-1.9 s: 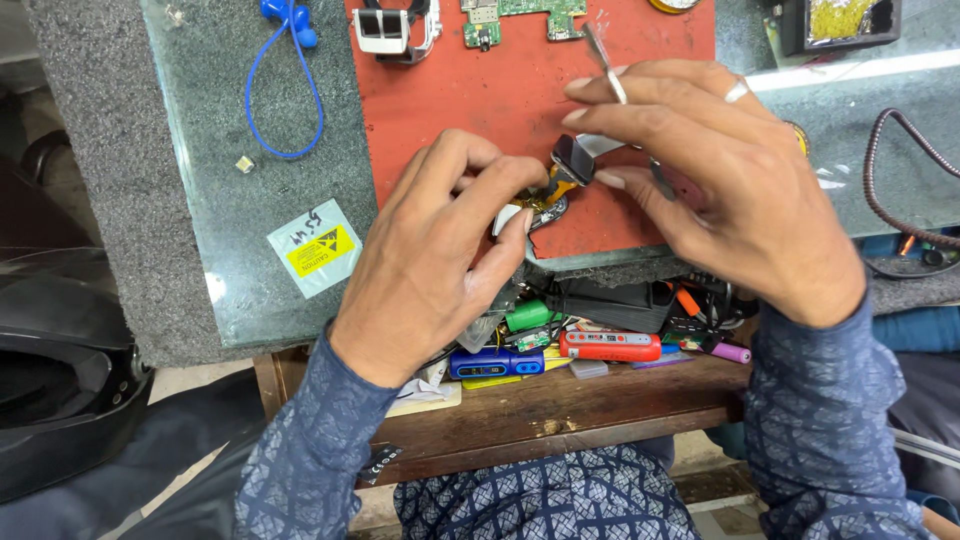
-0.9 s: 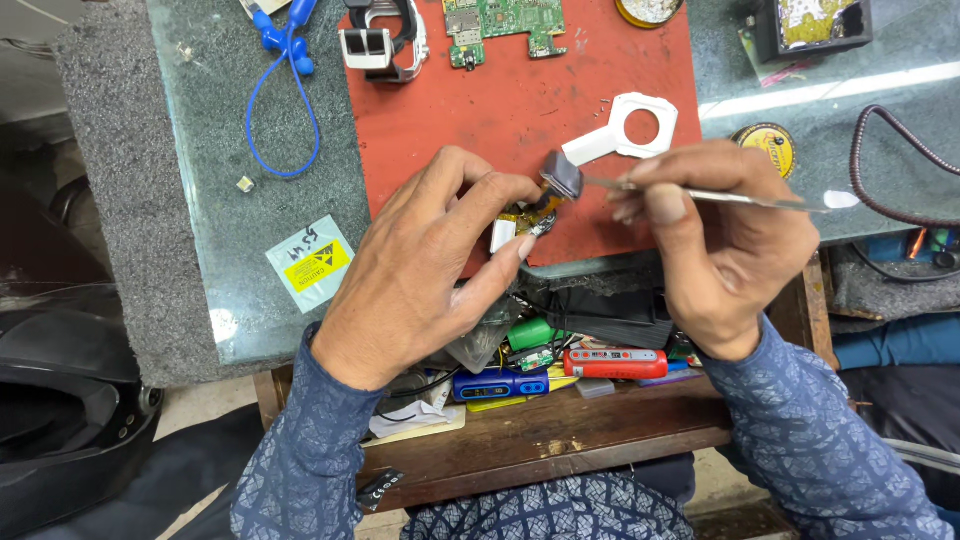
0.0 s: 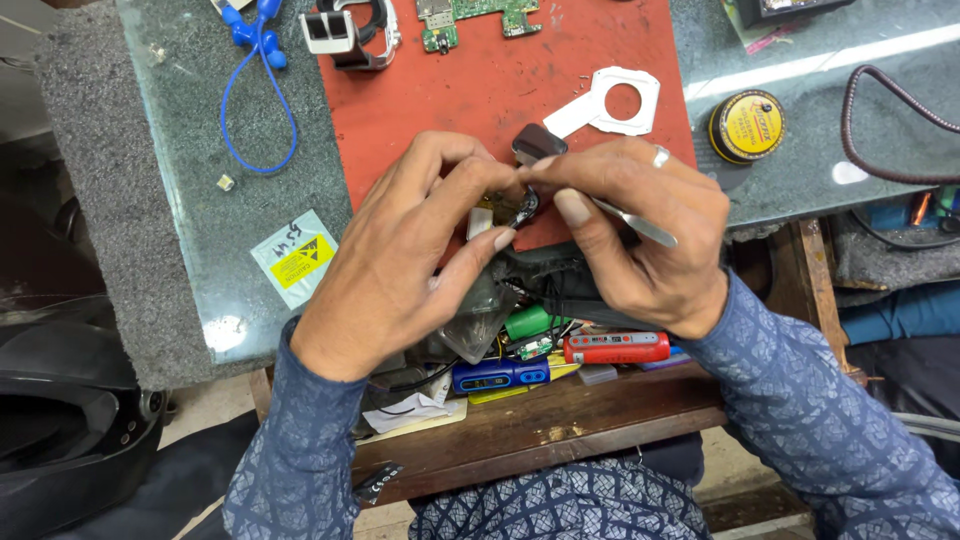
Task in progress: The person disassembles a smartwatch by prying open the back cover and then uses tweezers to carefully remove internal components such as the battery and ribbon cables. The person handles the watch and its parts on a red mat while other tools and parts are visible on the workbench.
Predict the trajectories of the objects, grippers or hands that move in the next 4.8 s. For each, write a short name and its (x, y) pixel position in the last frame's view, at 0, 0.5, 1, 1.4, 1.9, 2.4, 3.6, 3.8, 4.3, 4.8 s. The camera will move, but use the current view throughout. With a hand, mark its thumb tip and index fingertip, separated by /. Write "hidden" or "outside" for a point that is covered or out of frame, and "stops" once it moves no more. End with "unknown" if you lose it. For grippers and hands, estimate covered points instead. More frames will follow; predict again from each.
flat metal pry tool: (607, 208) (644, 208) (584, 254) (578, 258) (580, 257) (583, 261) (588, 248) stops
left hand: (505, 241)/(504, 179) (512, 249)/(512, 181) (508, 245)/(493, 165) stops
right hand: (563, 184)/(547, 166) (584, 192)/(580, 178) (539, 243)/(538, 211) (535, 243)/(528, 208) (531, 235)/(525, 205) (556, 236)/(525, 212) (557, 219)/(528, 201) (556, 219)/(529, 200) (564, 217)/(532, 202) (569, 217)/(532, 201)

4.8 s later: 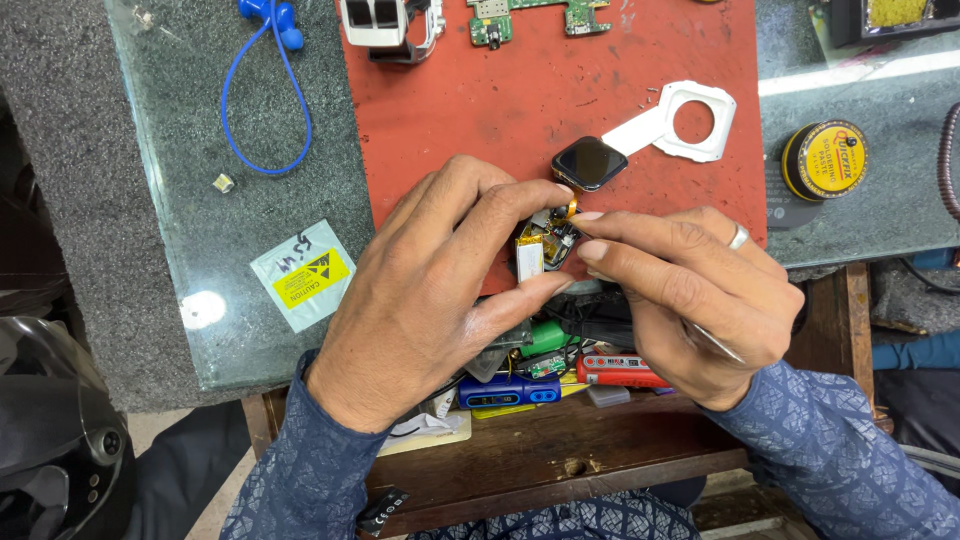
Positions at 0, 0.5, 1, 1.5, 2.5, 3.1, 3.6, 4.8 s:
flat metal pry tool: (657, 297) (675, 288) (677, 301) (648, 307) (688, 273) (768, 249) (895, 302) (874, 401)
right hand: (626, 254)/(594, 240) (631, 241)/(614, 232) (599, 265)/(607, 248) (613, 262)/(585, 246) (642, 229)/(603, 226) (699, 208)/(702, 198) (848, 232)/(836, 223) (834, 341)/(828, 286)

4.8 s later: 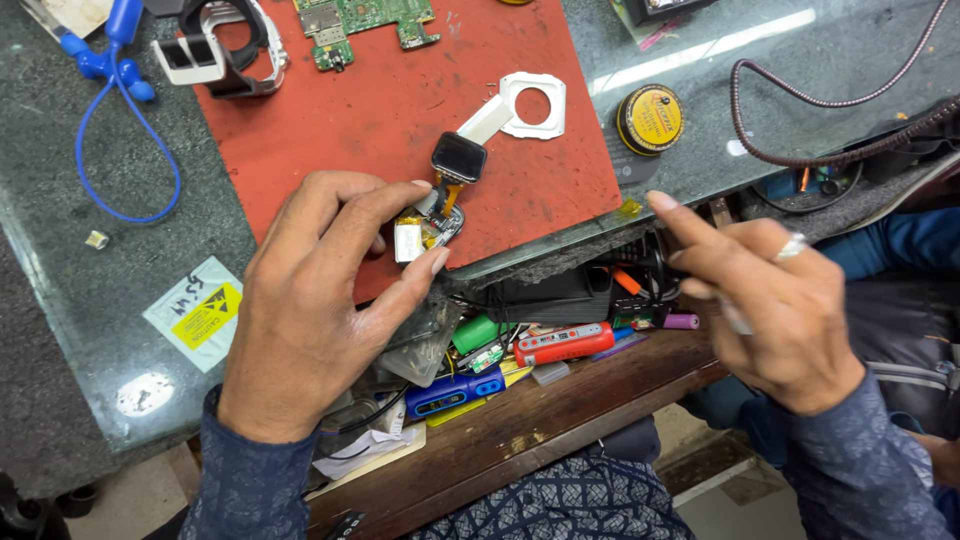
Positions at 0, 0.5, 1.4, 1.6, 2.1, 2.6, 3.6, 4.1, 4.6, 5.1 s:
flat metal pry tool: (727, 305) (638, 267) (468, 194) (468, 194) (469, 195) (470, 196) (590, 164) (561, 174) (554, 186) (545, 193)
white rectangular strip: (485, 121) (485, 121) (482, 102) stops
left hand: (437, 259)/(418, 189) (441, 266)/(413, 188) (418, 264)/(398, 178) (419, 262)/(399, 176) (422, 265)/(403, 179) (423, 265)/(403, 176) (420, 260)/(402, 191) (412, 257)/(403, 187) (434, 268)/(410, 195) (434, 273)/(411, 204)
right hand: (691, 262)/(673, 217) (637, 256)/(620, 216) (444, 245)/(439, 174) (444, 245)/(438, 175) (443, 247)/(436, 173) (442, 249)/(439, 175) (535, 175)/(504, 150) (519, 177)/(520, 173) (503, 192)/(515, 185) (491, 199)/(496, 187)

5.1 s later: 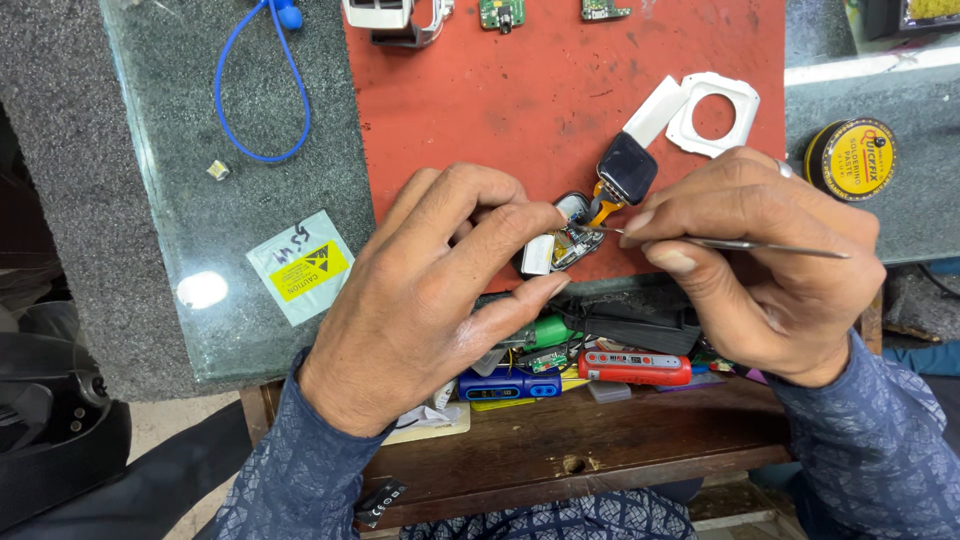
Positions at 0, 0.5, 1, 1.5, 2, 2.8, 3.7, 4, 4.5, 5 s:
opened smartwatch with attached screen and battery: (574, 229) (581, 232) (586, 232) (588, 234) (586, 237) (578, 225) (605, 225) (616, 231) (615, 238) (600, 233)
flat metal pry tool: (720, 243) (713, 241) (717, 246) (723, 273) (723, 305) (710, 257) (705, 251) (700, 249) (694, 248) (702, 247)
left hand: (552, 294)/(554, 218) (555, 289)/(555, 227) (556, 290)/(559, 234) (555, 291)/(558, 239) (555, 291)/(561, 239) (550, 282)/(550, 219) (551, 290)/(576, 241) (557, 287)/(567, 255) (558, 270)/(565, 250) (563, 263)/(554, 239)
right hand: (647, 232)/(657, 219) (645, 233)/(653, 220) (650, 236)/(659, 223) (651, 266)/(656, 247) (650, 294)/(644, 273) (643, 247)/(652, 234) stops

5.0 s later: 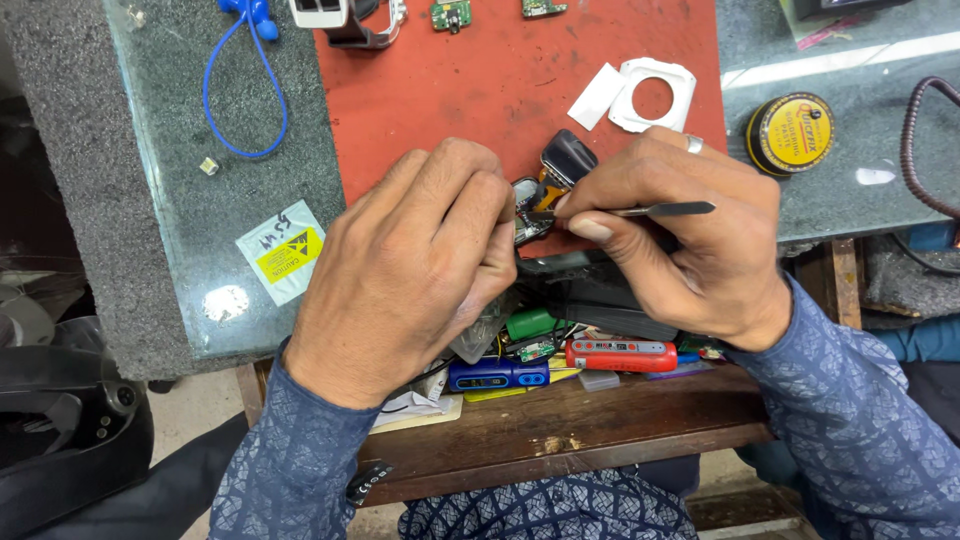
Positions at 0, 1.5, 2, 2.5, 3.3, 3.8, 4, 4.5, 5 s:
flat metal pry tool: (630, 212) (636, 193) (635, 193) (673, 168) (637, 225) (586, 292) (595, 297) (596, 285) (590, 284)
left hand: (507, 233)/(491, 208) (520, 259)/(515, 197) (519, 256)/(516, 201) (523, 253)/(506, 189) (528, 253)/(503, 179) stops
right hand: (576, 212)/(582, 208) (588, 202)/(586, 198) (594, 200)/(588, 207) (629, 179)/(621, 176) (579, 212)/(587, 212) (555, 264)/(550, 246) (559, 253)/(556, 239) (566, 249)/(557, 235) (556, 249)/(550, 234)

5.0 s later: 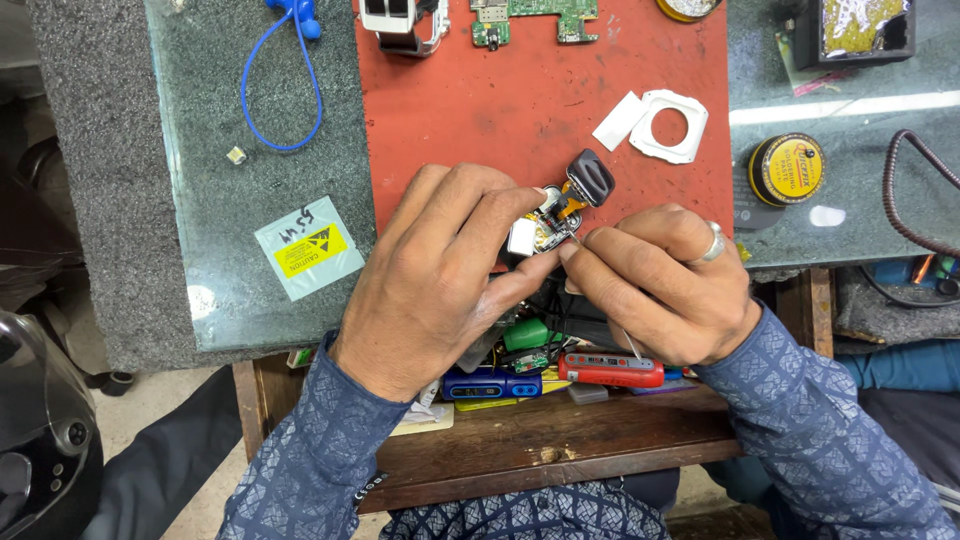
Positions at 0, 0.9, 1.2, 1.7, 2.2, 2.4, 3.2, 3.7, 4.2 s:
opened smartwatch with attached screen and battery: (550, 218) (554, 221) (555, 221) (557, 214) (556, 218) (557, 220) (554, 226) (559, 226) (550, 237)
flat metal pry tool: (606, 297) (732, 213) (650, 154) (611, 165) (622, 176) (621, 180) (609, 187) (607, 193) (611, 185)
left hand: (548, 259)/(538, 195) (563, 268)/(549, 193) (551, 258)/(550, 192) (554, 260)/(555, 190) (550, 262)/(560, 183) (551, 263)/(558, 186) (556, 257)/(556, 192) stops
right hand: (572, 263)/(573, 247) (696, 196)/(685, 187) (625, 203)/(622, 142) (622, 222)/(588, 154) (601, 224)/(592, 162) (595, 231)/(595, 167) (605, 238)/(589, 179) (593, 241)/(583, 181) (580, 246)/(587, 183)

